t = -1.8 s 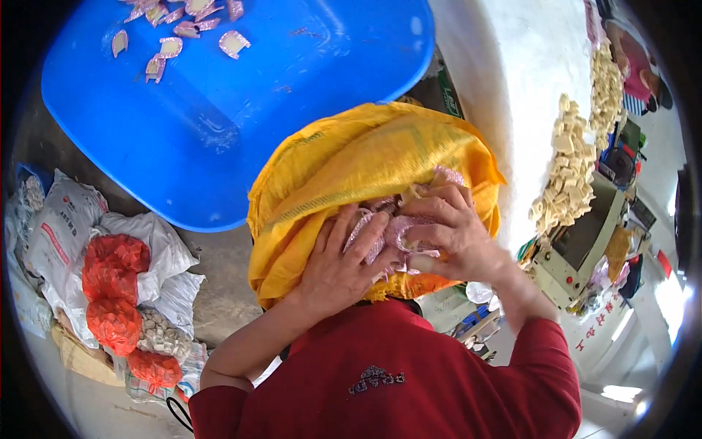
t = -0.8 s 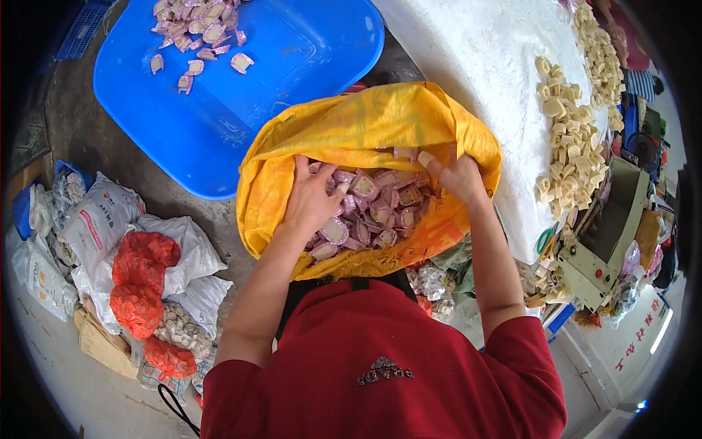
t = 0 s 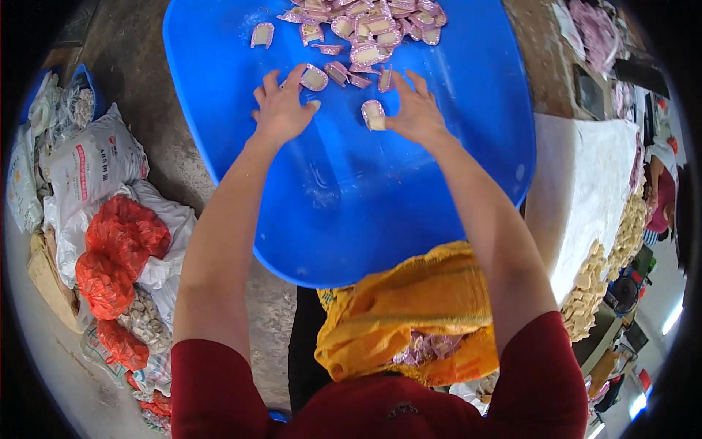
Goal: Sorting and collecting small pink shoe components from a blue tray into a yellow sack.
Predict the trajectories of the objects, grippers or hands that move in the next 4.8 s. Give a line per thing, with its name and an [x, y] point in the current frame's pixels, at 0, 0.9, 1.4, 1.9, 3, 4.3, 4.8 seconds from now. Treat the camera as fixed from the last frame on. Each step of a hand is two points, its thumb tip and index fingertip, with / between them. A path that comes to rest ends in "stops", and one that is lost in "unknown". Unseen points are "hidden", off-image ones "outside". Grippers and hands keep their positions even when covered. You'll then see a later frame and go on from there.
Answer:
bunch of pink shoe components: hidden hidden [360, 109] [405, 255] hidden hidden hidden
bunch of pink shoe components: hidden hidden [368, 75] [508, 302] hidden hidden hidden
pink shoe component: hidden hidden hidden [413, 112] [391, 107] hidden hidden
left hand: [308, 107]/[303, 70] [428, 293]/[454, 269] [355, 117]/[354, 83] [408, 297]/[401, 236] [361, 100]/[370, 74] [320, 46]/[307, 13] [320, 138]/[318, 119]
right hand: [378, 122]/[395, 75] [490, 305]/[470, 264] [370, 72]/[376, 67] [502, 304]/[497, 288] [390, 122]/[381, 83] [416, 39]/[411, 15] [431, 122]/[450, 78]

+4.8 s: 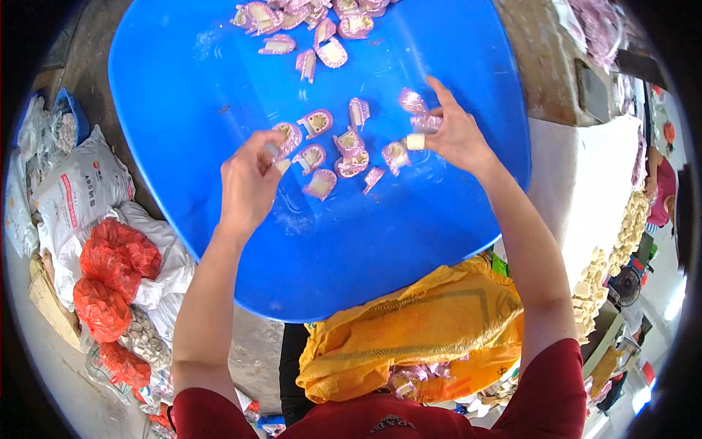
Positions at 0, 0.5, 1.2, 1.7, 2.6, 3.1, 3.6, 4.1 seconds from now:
bunch of pink shoe components: [421, 114] [446, 380] hidden hidden hidden hidden hidden hidden
bunch of pink shoe components: [320, 183] [320, 183] [324, 224] [361, 229] hidden hidden hidden hidden
bunch of pink shoe components: [389, 161] [389, 161] [381, 205] [483, 332] hidden hidden hidden hidden
pink shoe component: [316, 122] [316, 122] [316, 122] [316, 122] [321, 121] [433, 390] hidden hidden
pink shoe component: [352, 164] [352, 164] [352, 164] [352, 164] [352, 164] [352, 164] [351, 182] [395, 196]
pink shoe component: [331, 53] [331, 53] [331, 53] [331, 53] [331, 53] [331, 53] [333, 54] [318, 159]
left hand: [283, 166]/[279, 146] [423, 393]/[437, 382] [327, 228]/[331, 216] [371, 245]/[378, 224] [317, 164]/[334, 130] [407, 422]/[432, 410] [349, 106]/[332, 58] [321, 182]/[327, 163]
right hand: [407, 136]/[428, 82] [471, 408]/[451, 383] [397, 218]/[393, 202] [475, 357]/[471, 325] [346, 156]/[359, 135] [476, 412]/[452, 395] [363, 205]/[337, 178] [396, 208]/[391, 188]

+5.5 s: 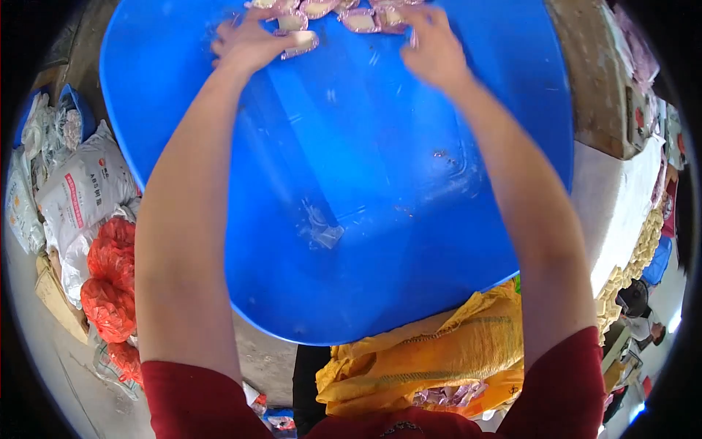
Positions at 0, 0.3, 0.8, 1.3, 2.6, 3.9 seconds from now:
bunch of pink shoe components: [298, 42] [350, 75] [442, 418] hidden hidden hidden
bunch of pink shoe components: [395, 19] [380, 51] [472, 401] hidden hidden hidden
left hand: [285, 42]/[259, 6] [346, 97]/[329, 58] [433, 434]/[469, 401] [302, 64]/[286, 19] [431, 382]/[451, 362] [315, 234]/[338, 228]
right hand: [403, 57]/[398, 35] [390, 66]/[395, 36] [490, 414]/[469, 399] [406, 123]/[394, 64] [497, 353]/[495, 323] [427, 147]/[421, 111]

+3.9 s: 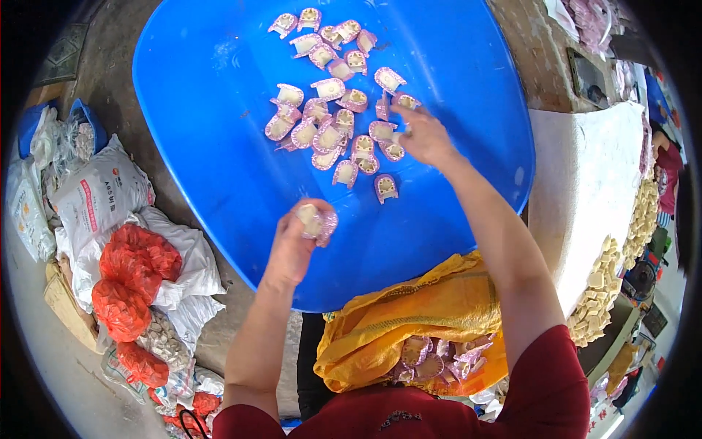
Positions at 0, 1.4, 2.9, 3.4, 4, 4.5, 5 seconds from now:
bunch of pink shoe components: hidden [402, 104] [402, 104] [386, 89] [434, 265] [431, 298] hidden
pink shoe component: hidden [328, 161] [328, 161] [326, 185] [324, 208] [345, 218] hidden
left hand: [303, 206]/[325, 205] [373, 213]/[383, 181] [431, 373]/[457, 353] [324, 173]/[321, 140] [325, 222]/[333, 198] [348, 232]/[347, 207] [412, 337]/[425, 309]
right hand: [400, 137]/[392, 107] [435, 242]/[436, 201] [485, 366]/[467, 346] [397, 115]/[376, 87] [437, 265]/[420, 230] [433, 300]/[419, 261] [474, 327]/[461, 292]

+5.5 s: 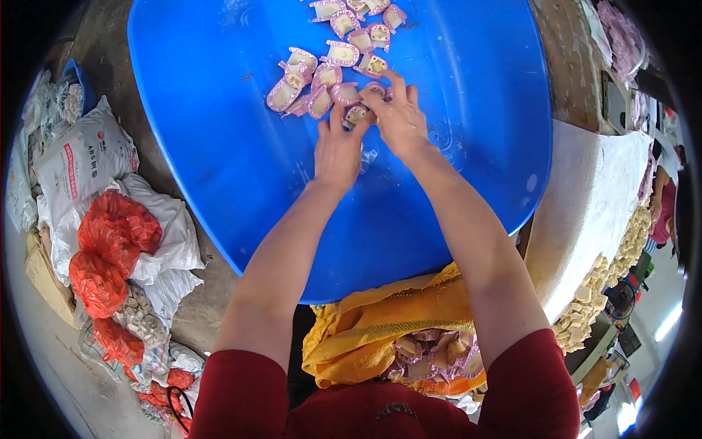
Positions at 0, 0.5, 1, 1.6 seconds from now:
pink shoe component: [355, 114] [411, 336] hidden hidden
pink shoe component: [376, 92] [471, 317] hidden hidden
bunch of pink shoe components: hidden [303, 124] [303, 124] [368, 237]
bunch of pink shoe components: hidden [371, 103] [371, 103] [408, 225]
left hand: [352, 143]/[368, 111] [405, 339]/[433, 305] [378, 221]/[375, 191] [374, 246]/[377, 229]
right hand: [378, 115]/[361, 94] [461, 297]/[448, 277] [475, 312]/[450, 284] [412, 237]/[412, 205]

